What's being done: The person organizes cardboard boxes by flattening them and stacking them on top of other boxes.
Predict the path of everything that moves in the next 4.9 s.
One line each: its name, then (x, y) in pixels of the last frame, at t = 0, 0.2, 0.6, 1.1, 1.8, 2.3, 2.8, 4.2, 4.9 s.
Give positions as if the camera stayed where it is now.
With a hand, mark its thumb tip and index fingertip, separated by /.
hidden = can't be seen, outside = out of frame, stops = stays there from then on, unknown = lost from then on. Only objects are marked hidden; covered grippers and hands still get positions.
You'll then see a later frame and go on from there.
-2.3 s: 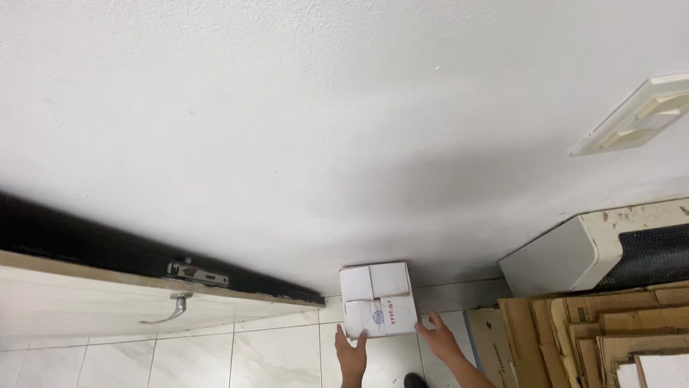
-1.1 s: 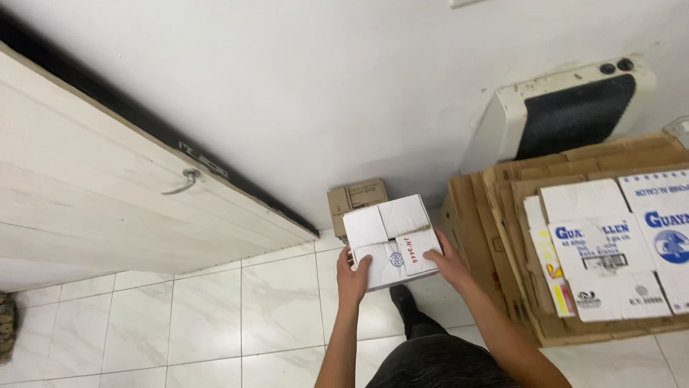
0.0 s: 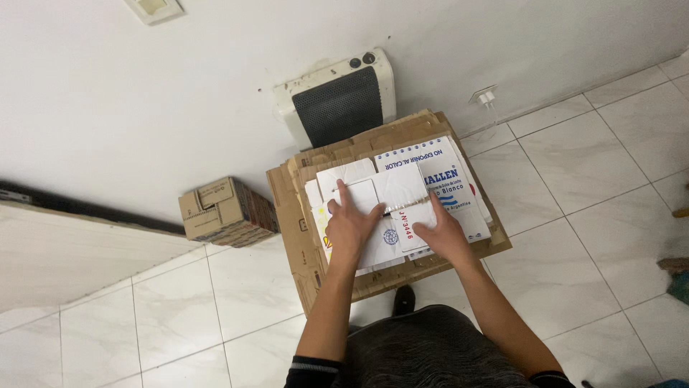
white Vimar cardboard box: (385, 216) (392, 212) (392, 211) (398, 200) (400, 185) (402, 198) (385, 196) (402, 183) (400, 190)
left hand: (385, 206)/(339, 183) (399, 204)/(351, 180) (389, 200)/(349, 177) (324, 180)/(343, 176) (386, 181)/(340, 169) (388, 175)/(362, 162) (276, 178)/(298, 181) (442, 201)/(427, 182) (348, 198)/(332, 196)
right hand: (408, 225)/(429, 192) (413, 227)/(432, 186) (409, 225)/(430, 179) (486, 182)/(447, 175) (435, 209)/(456, 164) (413, 229)/(447, 166) (494, 190)/(459, 167) (449, 215)/(453, 205) (467, 186)/(477, 172)

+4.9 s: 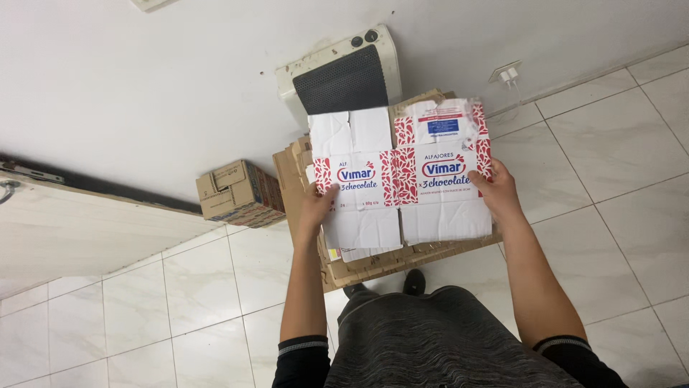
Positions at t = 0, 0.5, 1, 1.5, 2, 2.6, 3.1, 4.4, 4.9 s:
white Vimar cardboard box: (399, 176) (399, 189) (409, 198) stops
brown box with blue Triple logo: (228, 190) (228, 190) (228, 190) (228, 190) (228, 190) (223, 194) (231, 192) (377, 192) (388, 191)
left hand: (342, 184)/(330, 181) (353, 219)/(333, 199) (318, 221)/(306, 212) (244, 252)/(238, 249) (227, 231)/(217, 232) (212, 218)/(209, 222) (203, 220)/(197, 207) (372, 190)/(332, 168) (327, 188)/(332, 186)
right hand: (466, 172)/(480, 157) (445, 186)/(456, 167) (416, 176)/(419, 162) (273, 214)/(277, 210) (257, 207)/(273, 198) (245, 204)/(262, 195) (264, 201)/(280, 193) (388, 207)/(419, 163) (455, 192)/(439, 182)

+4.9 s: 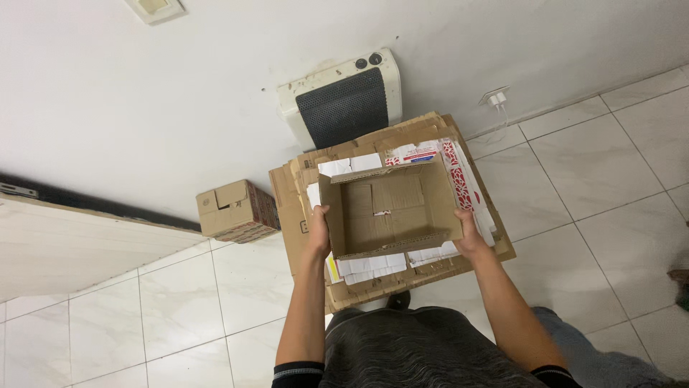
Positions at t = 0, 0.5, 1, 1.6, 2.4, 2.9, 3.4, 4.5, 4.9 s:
brown box with blue Triple logo: (390, 210) (396, 212) (398, 198) (402, 198) (401, 195) (400, 187) (397, 197) (407, 208) (445, 214)
left hand: (328, 206)/(332, 204) (308, 186)/(329, 171) (367, 196)/(338, 182) (377, 185)/(354, 155) (351, 177)/(347, 170) (339, 180)/(336, 174) (329, 199)/(322, 198) (333, 224)/(312, 220) (279, 270)/(270, 271)
right hand: (456, 212)/(439, 202) (491, 188)/(459, 169) (432, 206)/(457, 172) (425, 217)/(455, 166) (445, 249)/(461, 196) (435, 231)/(447, 198) (472, 191)/(485, 185) (464, 195)/(488, 179) (353, 215)/(356, 210)

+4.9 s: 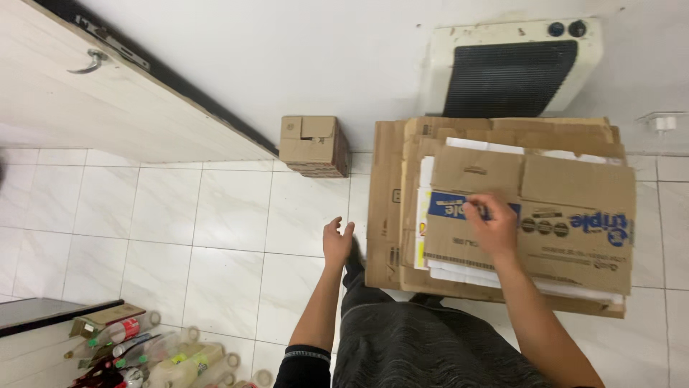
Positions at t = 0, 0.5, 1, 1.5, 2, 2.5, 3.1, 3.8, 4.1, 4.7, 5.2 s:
brown box with red Triple logo: (309, 141) (309, 141) (309, 141) (304, 149) (319, 143) (444, 181) (510, 217) (498, 207) (545, 208) (537, 212) (540, 210)
left hand: (352, 222)/(340, 218) (301, 205)/(294, 203) (294, 169)/(277, 166) (289, 165)/(282, 170) (279, 163)/(274, 152) (391, 202)/(375, 185) (513, 212)/(462, 165) (437, 179)/(420, 178) (414, 164)/(457, 174) (543, 213)/(483, 145) (503, 174)/(475, 144)
right hand: (465, 203)/(469, 199) (339, 184)/(345, 183) (329, 166)/(345, 160) (318, 152)/(334, 153) (353, 165)/(371, 155) (493, 217)/(516, 183) (527, 247)/(588, 211) (584, 241)/(569, 222) outside/(630, 226) (537, 248)/(621, 204) (638, 251)/(664, 207)

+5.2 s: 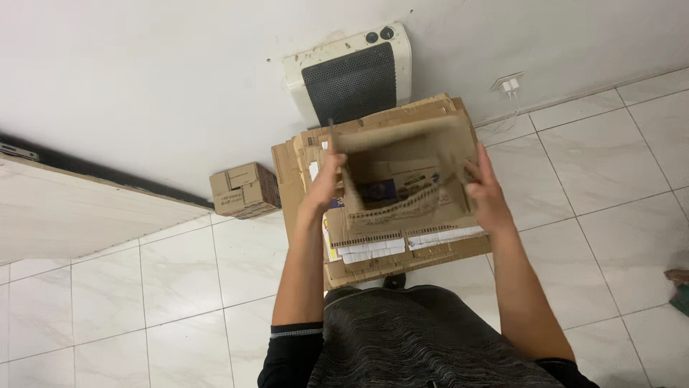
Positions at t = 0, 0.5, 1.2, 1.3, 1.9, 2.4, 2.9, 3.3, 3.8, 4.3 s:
brown box with red Triple logo: (401, 175) (405, 171) (407, 185) (406, 185) (410, 195) stops
second brown box with red Triple logo: (238, 189) (238, 189) (238, 189) (238, 189) (238, 189) (238, 189) (238, 189) (240, 192) (222, 198) (224, 188)
left hand: (352, 153)/(336, 138) (320, 164)/(327, 163) (334, 186)/(324, 182) (343, 197)/(324, 187) (322, 212)/(306, 212) (260, 265)/(253, 265) (235, 236)/(226, 236) (236, 217)/(228, 214) (202, 224)/(200, 225) (195, 220)/(193, 206)
right hand: (461, 179)/(479, 143) (441, 222)/(460, 185) (477, 173)/(498, 152) (472, 172)/(488, 153) (452, 172)/(461, 161) (264, 234)/(266, 229) (268, 212)/(276, 209) (258, 203)/(270, 196) (258, 207)/(269, 205) (258, 200)/(281, 182)

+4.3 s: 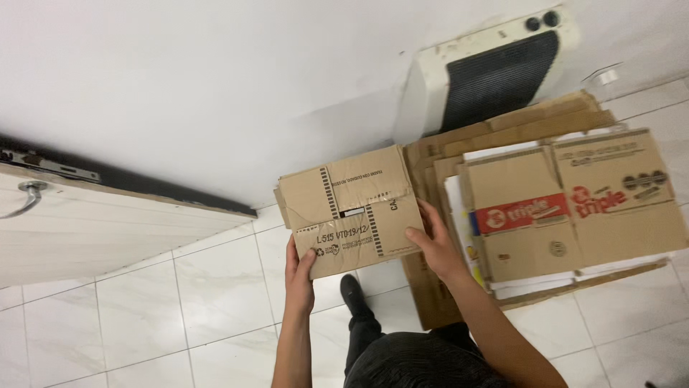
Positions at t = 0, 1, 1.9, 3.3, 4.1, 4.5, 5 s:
second brown box with red Triple logo: (351, 211) (591, 218) (569, 214) (606, 186) (570, 182) (575, 188) (552, 208)
left hand: (312, 250)/(297, 229) (575, 213)/(510, 174) (482, 192)/(491, 183) (580, 174)/(513, 164) (465, 180)/(452, 157) (486, 193)/(468, 187) (486, 228)/(453, 222)
right hand: (404, 227)/(414, 201) (598, 246)/(639, 187) (665, 213)/(621, 183) outside/(651, 181) (620, 222)/(615, 207) (662, 203)/(657, 196) (636, 196)/(651, 180)

